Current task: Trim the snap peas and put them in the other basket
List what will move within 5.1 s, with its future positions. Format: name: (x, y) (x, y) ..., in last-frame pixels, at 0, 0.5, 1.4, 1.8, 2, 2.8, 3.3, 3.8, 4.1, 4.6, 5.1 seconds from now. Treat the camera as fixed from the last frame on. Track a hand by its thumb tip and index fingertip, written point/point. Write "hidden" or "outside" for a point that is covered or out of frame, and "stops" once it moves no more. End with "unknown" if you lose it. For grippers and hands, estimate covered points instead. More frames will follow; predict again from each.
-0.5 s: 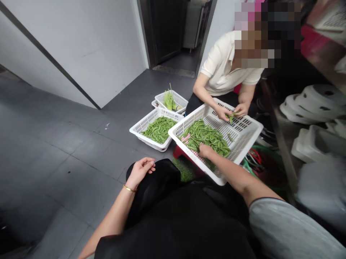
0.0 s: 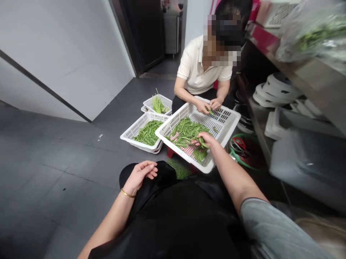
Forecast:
handful of snap peas: (201, 142) (179, 158) (173, 165) (173, 166) (177, 160) (174, 158) (169, 164) (178, 158) (175, 167) (180, 161) (169, 173)
bunch of snap pea pods: hidden hidden (160, 159) (161, 160) (163, 168) (144, 163) (152, 164) (143, 161) (144, 162) (157, 181) (153, 181)
left hand: (155, 165)/(157, 165) (176, 162)/(170, 159) (162, 161)/(161, 161) (163, 162)/(163, 162) (164, 170)/(166, 169) (143, 158)/(145, 158) (165, 162)/(163, 165) (154, 159)/(151, 163) (155, 158)/(153, 162) (162, 171)/(159, 174) (162, 173)/(159, 178)
right hand: (195, 138)/(195, 138) (174, 157)/(174, 152) (169, 165)/(167, 164) (169, 167)/(168, 165) (168, 164)/(171, 163) (169, 162)/(169, 160) (164, 172)/(166, 168) (169, 163)/(170, 161) (167, 170)/(168, 169) (170, 167)/(174, 168) (170, 172)/(169, 174)

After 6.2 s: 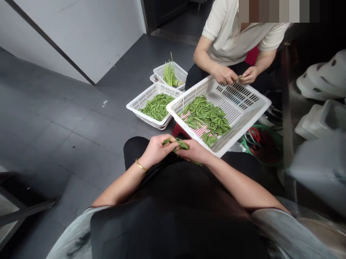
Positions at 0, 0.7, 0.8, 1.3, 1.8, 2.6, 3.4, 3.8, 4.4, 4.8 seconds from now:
handful of snap peas: (183, 145) (193, 138) (192, 134) (183, 149) (217, 130) (193, 141) (184, 152) (187, 151) (188, 158) (183, 158)
bunch of snap pea pods: (166, 142) (154, 139) (158, 144) (156, 136) (162, 155) (142, 139) (166, 145) (157, 140) (155, 143) (156, 144)
left hand: (178, 145)/(176, 146) (165, 139)/(162, 140) (171, 146)/(169, 147) (166, 136)/(161, 142) (168, 154)/(164, 158) (151, 138)/(149, 138) (179, 145)/(179, 146) (169, 139)/(169, 142) (168, 144)/(165, 148) (168, 140)/(166, 146)
right hand: (175, 152)/(179, 153) (182, 141)/(181, 137) (181, 139)/(181, 140) (175, 148)/(176, 148) (200, 132)/(203, 136) (181, 144)/(187, 147) (179, 159)/(179, 158) (178, 154)/(185, 158) (178, 159)/(177, 163) (180, 151)/(175, 152)

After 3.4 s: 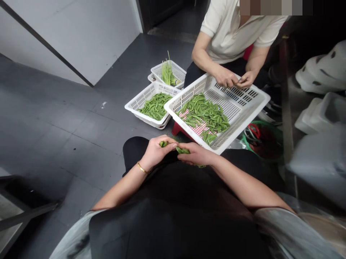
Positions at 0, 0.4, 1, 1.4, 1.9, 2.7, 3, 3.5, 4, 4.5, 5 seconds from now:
handful of snap peas: (183, 150) (185, 150) (186, 156) (181, 157) (207, 132) (196, 146) (195, 153) (183, 137) (189, 139) (182, 145) (187, 145)
bunch of snap pea pods: (163, 144) (155, 139) (153, 142) (154, 143) (157, 147) (130, 138) (146, 149) (173, 148) (159, 150) (159, 148) (161, 152)
left hand: (177, 144)/(177, 144) (167, 138)/(166, 141) (166, 143)/(163, 147) (165, 139)/(164, 145) (166, 148)/(166, 152) (134, 130)/(135, 134) (158, 142)/(159, 142) (182, 151)/(179, 154) (171, 152)/(167, 154) (171, 147)/(166, 151) (173, 156)/(167, 157)
right hand: (178, 157)/(177, 156) (176, 152)/(184, 156) (176, 157)/(176, 162) (178, 150)/(173, 151) (194, 132)/(193, 130) (181, 144)/(181, 150) (179, 136)/(179, 138) (177, 134)/(178, 138) (175, 143)/(174, 142) (175, 141)/(174, 144) (175, 148)/(177, 151)

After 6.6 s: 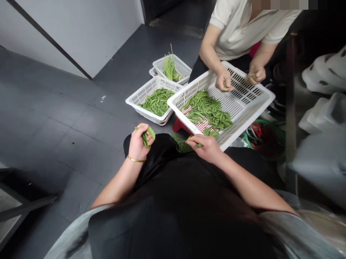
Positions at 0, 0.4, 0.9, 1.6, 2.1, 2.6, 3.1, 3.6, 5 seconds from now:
handful of snap peas: (199, 145) (196, 135) hidden hidden hidden hidden hidden hidden hidden
bunch of snap pea pods: (145, 136) (160, 143) (172, 141) (163, 141) (162, 150) (171, 158) (166, 162) (133, 137) (167, 148)
left hand: (150, 127)/(146, 131) (173, 143)/(172, 145) (184, 146)/(176, 148) (173, 136)/(168, 144) (172, 151)/(173, 153) (178, 160)/(178, 160) (177, 165)/(172, 169) (132, 125)/(137, 131) (177, 143)/(172, 148)
right hand: (187, 143)/(186, 145) (183, 134)/(182, 138) (179, 134)/(178, 139) (177, 150)/(181, 154) (199, 131)/(196, 136) (180, 151)/(184, 159) (174, 154)/(184, 160) (185, 146)/(190, 153) (181, 139)/(183, 144)

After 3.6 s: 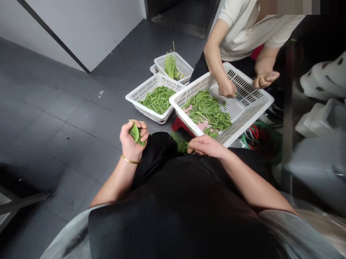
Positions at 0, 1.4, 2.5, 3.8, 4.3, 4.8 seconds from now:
bunch of snap pea pods: (136, 134) (171, 146) (154, 134) (140, 102) hidden hidden
left hand: (136, 121)/(141, 127) (181, 141)/(175, 146) (164, 128)/(158, 130) (144, 96)/(146, 98) (139, 89)/(142, 92) (135, 114)/(138, 113)
right hand: (188, 145)/(192, 151) (184, 137)/(186, 142) (205, 131)/(203, 127) (213, 123)/(212, 119) (209, 119)/(220, 113) unknown

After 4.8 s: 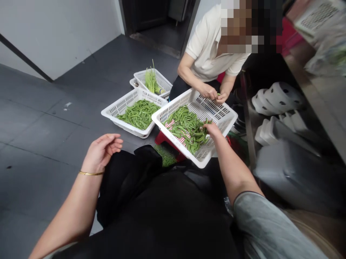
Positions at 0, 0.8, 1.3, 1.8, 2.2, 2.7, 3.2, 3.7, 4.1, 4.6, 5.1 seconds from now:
handful of snap peas: hidden (184, 151) (199, 143) (199, 138) hidden hidden hidden hidden hidden hidden hidden
snap pea pod: hidden (174, 151) (161, 137) (164, 149) (179, 160) (169, 145) (173, 157) (140, 144) (149, 147) (162, 158) (142, 150)
snap pea pod: hidden hidden hidden hidden hidden hidden hidden hidden (187, 138) (168, 167) (155, 148)
left hand: (116, 137)/(119, 135) (177, 153)/(176, 150) (158, 136)/(158, 133) (164, 139)/(165, 139) (184, 149)/(184, 152) (167, 139)/(165, 140) (176, 166)/(171, 165) (145, 145)/(146, 142) (161, 146)/(163, 148) (171, 161)/(168, 167) (156, 147)/(153, 153)

